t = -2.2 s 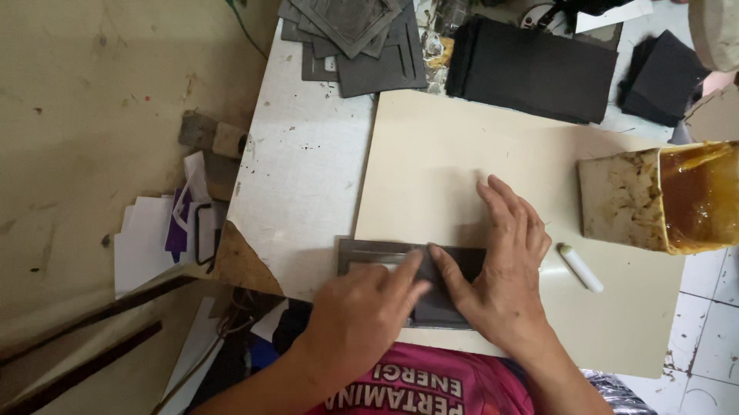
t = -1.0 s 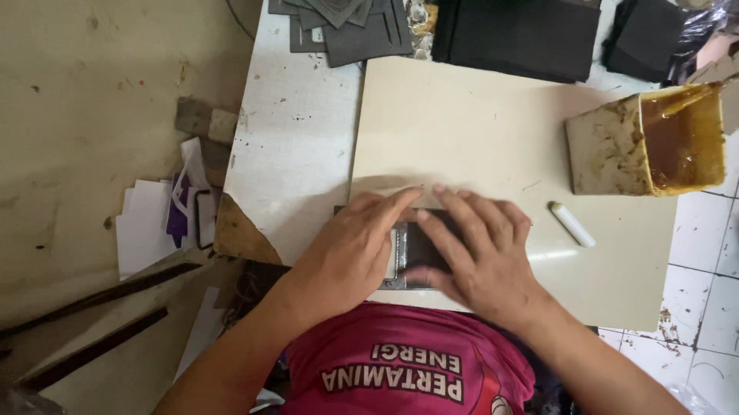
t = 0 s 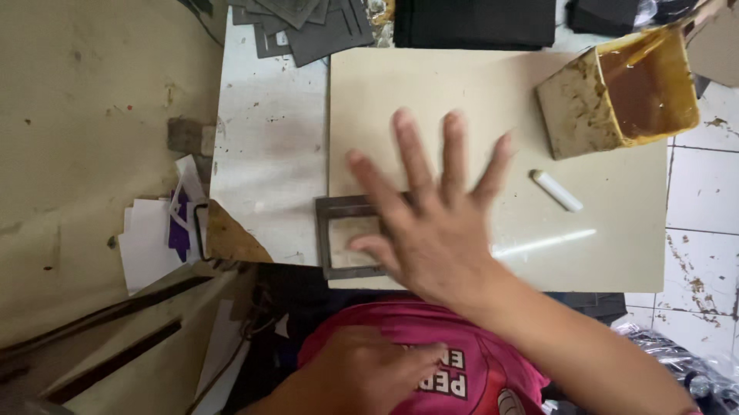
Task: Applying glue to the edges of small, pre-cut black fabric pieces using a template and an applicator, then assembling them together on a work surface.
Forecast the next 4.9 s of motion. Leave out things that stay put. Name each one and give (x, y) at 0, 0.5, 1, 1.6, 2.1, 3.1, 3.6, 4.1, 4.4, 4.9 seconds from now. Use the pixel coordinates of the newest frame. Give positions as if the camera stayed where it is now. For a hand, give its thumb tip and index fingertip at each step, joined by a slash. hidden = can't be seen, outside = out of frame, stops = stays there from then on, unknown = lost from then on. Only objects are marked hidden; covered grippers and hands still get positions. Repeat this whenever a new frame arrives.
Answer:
dark wallet panel with clear window and black patch: (385, 235) (385, 235) (385, 235) (385, 235) (390, 232) (390, 218) (389, 221) (388, 226) (380, 222) (381, 222)
white glue applicator stick: (557, 190) (557, 190) (557, 190) (557, 190) (653, 182) (659, 68) (677, 77) outside (529, 190) (470, 162)
left hand: (439, 402)/(443, 354) (379, 356)/(377, 337) (350, 324)/(352, 310) (375, 247)/(369, 213) (409, 230)/(395, 204) (410, 202)/(410, 179) (413, 215)/(409, 183) (397, 226)/(392, 190) (410, 225)/(401, 185) (412, 227)/(400, 185)
right hand: (348, 250)/(355, 162) (357, 232)/(354, 129) (383, 285)/(366, 184) (556, 225)/(576, 199) (663, 207)/(670, 184) (678, 75)/(666, 58) (693, 78)/(671, 80) outside/(733, 214) (541, 194)/(532, 173) (478, 159)/(469, 148)

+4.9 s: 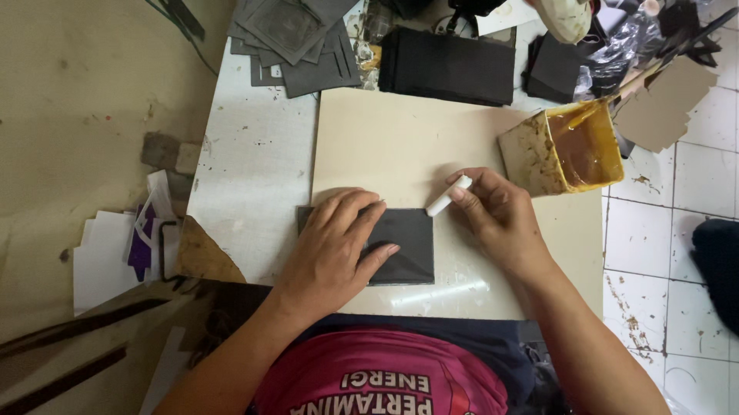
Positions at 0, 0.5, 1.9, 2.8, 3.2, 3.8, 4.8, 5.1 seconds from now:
dark wallet panel with clear window and black patch: (366, 246) (364, 245) (419, 283) (388, 252) (380, 246) stops
white glue applicator stick: (448, 196) (446, 234) (670, 157) (647, 152) (570, 228) (435, 168) (429, 260) (433, 261)
left hand: (395, 252)/(385, 212) (395, 253)/(385, 209) (400, 257)/(401, 213) (374, 218)/(360, 178) (379, 222)/(359, 173) stops
right hand: (456, 194)/(447, 184) (451, 240)/(446, 224) (659, 162)/(660, 149) (638, 156)/(625, 148) (568, 241)/(567, 226) (443, 169)/(437, 162) (431, 268)/(435, 263) (441, 271)/(441, 265)

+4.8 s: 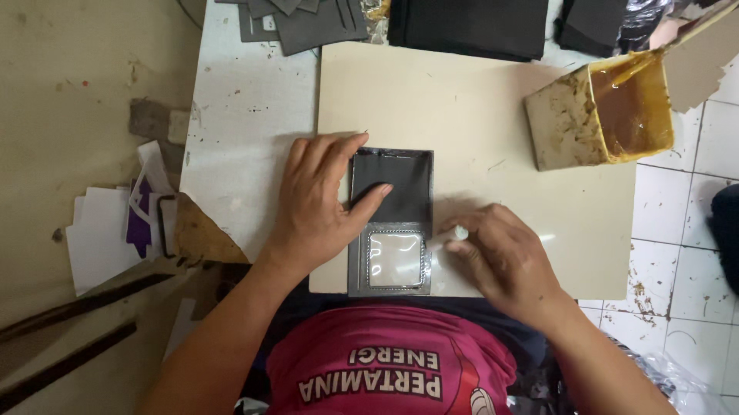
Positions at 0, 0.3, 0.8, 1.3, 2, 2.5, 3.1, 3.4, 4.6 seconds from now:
dark wallet panel with clear window and black patch: (390, 222) (390, 222) (391, 222) (392, 222) (378, 224) (373, 236) (369, 237) (370, 238) (401, 251)
white glue applicator stick: (446, 237) (449, 238) (445, 239) (472, 300) (654, 97) (666, 124) (464, 186) (459, 188) (733, 171)
left hand: (389, 194)/(368, 142) (388, 196)/(368, 142) (389, 195)/(369, 143) (387, 192)/(357, 125) (327, 250)/(288, 186) (364, 242)/(347, 192) (402, 245)/(397, 199) (401, 246)/(396, 203) (421, 251)/(411, 251)
right hand: (446, 244)/(451, 239) (457, 247)/(456, 241) (451, 249)/(455, 245) (484, 316)/(479, 296) (670, 105)/(671, 87) (674, 126)/(646, 127) (469, 189)/(460, 176) (465, 194)/(457, 182) outside

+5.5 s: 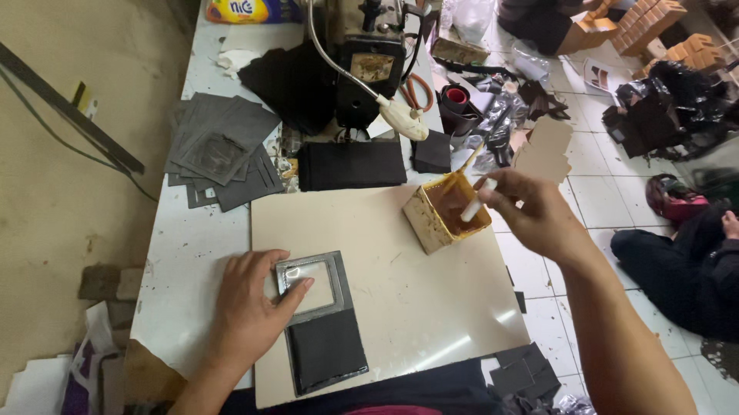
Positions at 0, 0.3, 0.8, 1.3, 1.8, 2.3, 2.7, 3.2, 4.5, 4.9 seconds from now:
white glue applicator stick: (478, 201) (465, 231) (344, 239) (343, 251) (346, 270) (344, 271) (368, 306) (470, 197) (356, 283) (354, 295)
right hand: (483, 200)/(479, 194) (471, 225)/(460, 231) (346, 237)/(340, 232) (343, 249)/(340, 245) (344, 274)/(355, 273) (346, 274)/(343, 264) (375, 309)/(365, 299) (476, 200)/(474, 192) (360, 288)/(354, 279) (356, 300)/(352, 289)

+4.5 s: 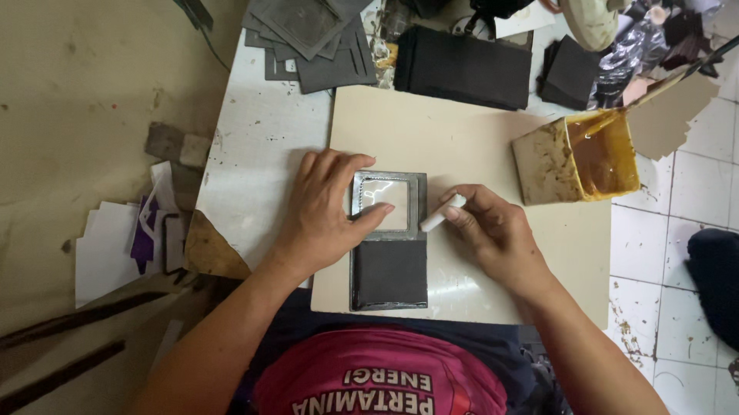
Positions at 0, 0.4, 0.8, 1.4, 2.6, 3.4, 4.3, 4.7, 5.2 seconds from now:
dark wallet panel with clear window and black patch: (389, 240) (391, 239) (390, 240) (390, 238) (393, 238) (459, 269) (401, 256) stops
white glue applicator stick: (442, 213) (442, 227) (438, 255) (436, 244) (444, 238) (681, 229) hidden hidden hidden
left hand: (385, 217)/(372, 170) (388, 214)/(375, 168) (387, 216)/(374, 168) (387, 216)/(374, 169) (392, 214)/(373, 172) (422, 267)/(427, 256) (408, 154)/(415, 132) (426, 47)/(436, 49) outside
right hand: (447, 220)/(440, 208) (443, 233)/(440, 220) (435, 260)/(431, 256) (432, 253)/(434, 243) (451, 255)/(441, 246) (651, 255)/(672, 232) (593, 195)/(607, 162) (594, 198)/(611, 164) (556, 188)/(579, 154)

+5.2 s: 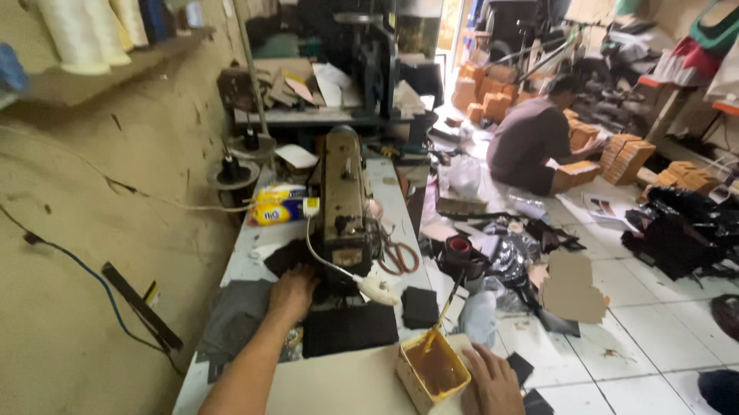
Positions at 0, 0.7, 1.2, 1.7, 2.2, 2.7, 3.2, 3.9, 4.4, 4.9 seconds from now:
long black rectangular fabric piece: (291, 261) outside outside outside outside outside outside outside outside outside
left hand: (319, 283)/(318, 276) outside/(261, 413) outside outside outside outside outside outside outside outside
right hand: (468, 387)/(467, 353) outside/(520, 379) outside outside outside outside outside outside outside outside

